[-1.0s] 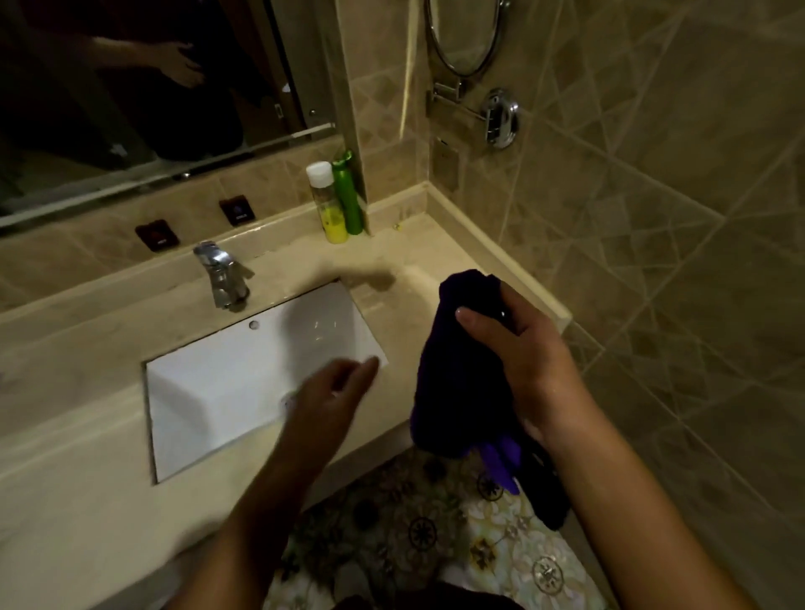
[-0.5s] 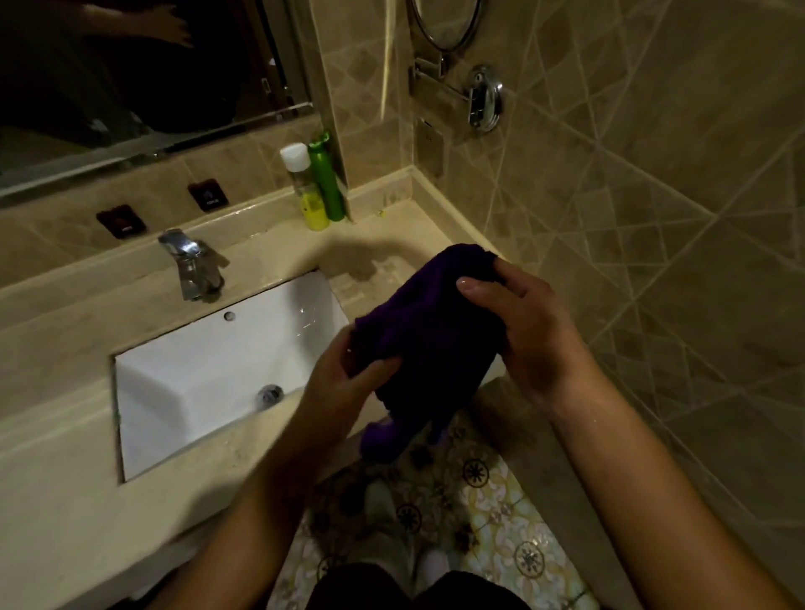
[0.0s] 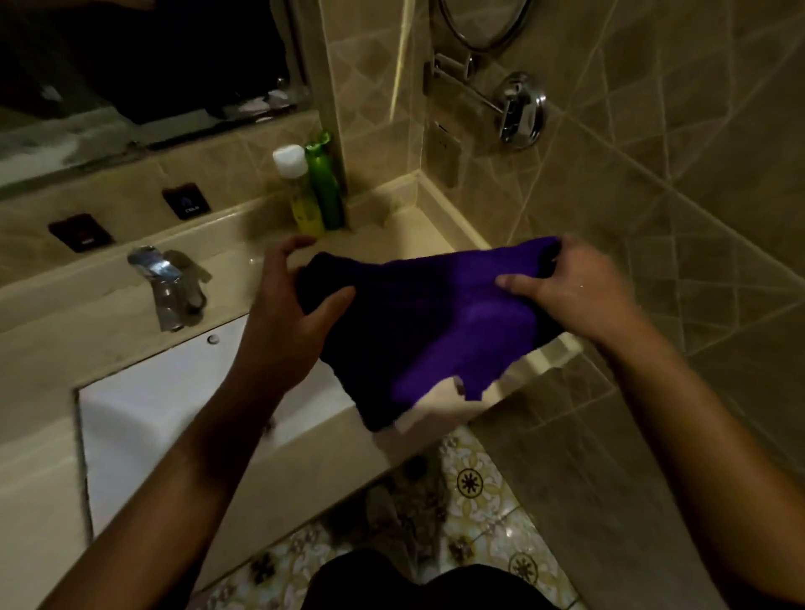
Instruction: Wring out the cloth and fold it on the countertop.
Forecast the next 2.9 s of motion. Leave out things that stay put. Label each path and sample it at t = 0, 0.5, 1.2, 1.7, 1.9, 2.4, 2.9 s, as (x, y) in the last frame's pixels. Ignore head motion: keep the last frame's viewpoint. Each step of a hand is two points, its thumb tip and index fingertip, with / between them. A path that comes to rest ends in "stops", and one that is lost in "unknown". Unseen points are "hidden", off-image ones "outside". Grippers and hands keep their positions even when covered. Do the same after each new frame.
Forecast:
purple cloth: (428, 321) (403, 292) (401, 221) (403, 257) (396, 267) (389, 271) (390, 285)
left hand: (347, 290)/(316, 238) (314, 274)/(313, 265) (347, 259)/(348, 257) (357, 268)/(354, 269) (349, 252)/(350, 249) (352, 258)/(343, 248) (370, 294)/(351, 272)
right hand: (495, 276)/(533, 256) (473, 250)/(480, 258) (473, 222)/(471, 223) (453, 256)/(450, 246) (438, 248)/(436, 238) (420, 255)/(426, 232) (416, 280)/(416, 258)

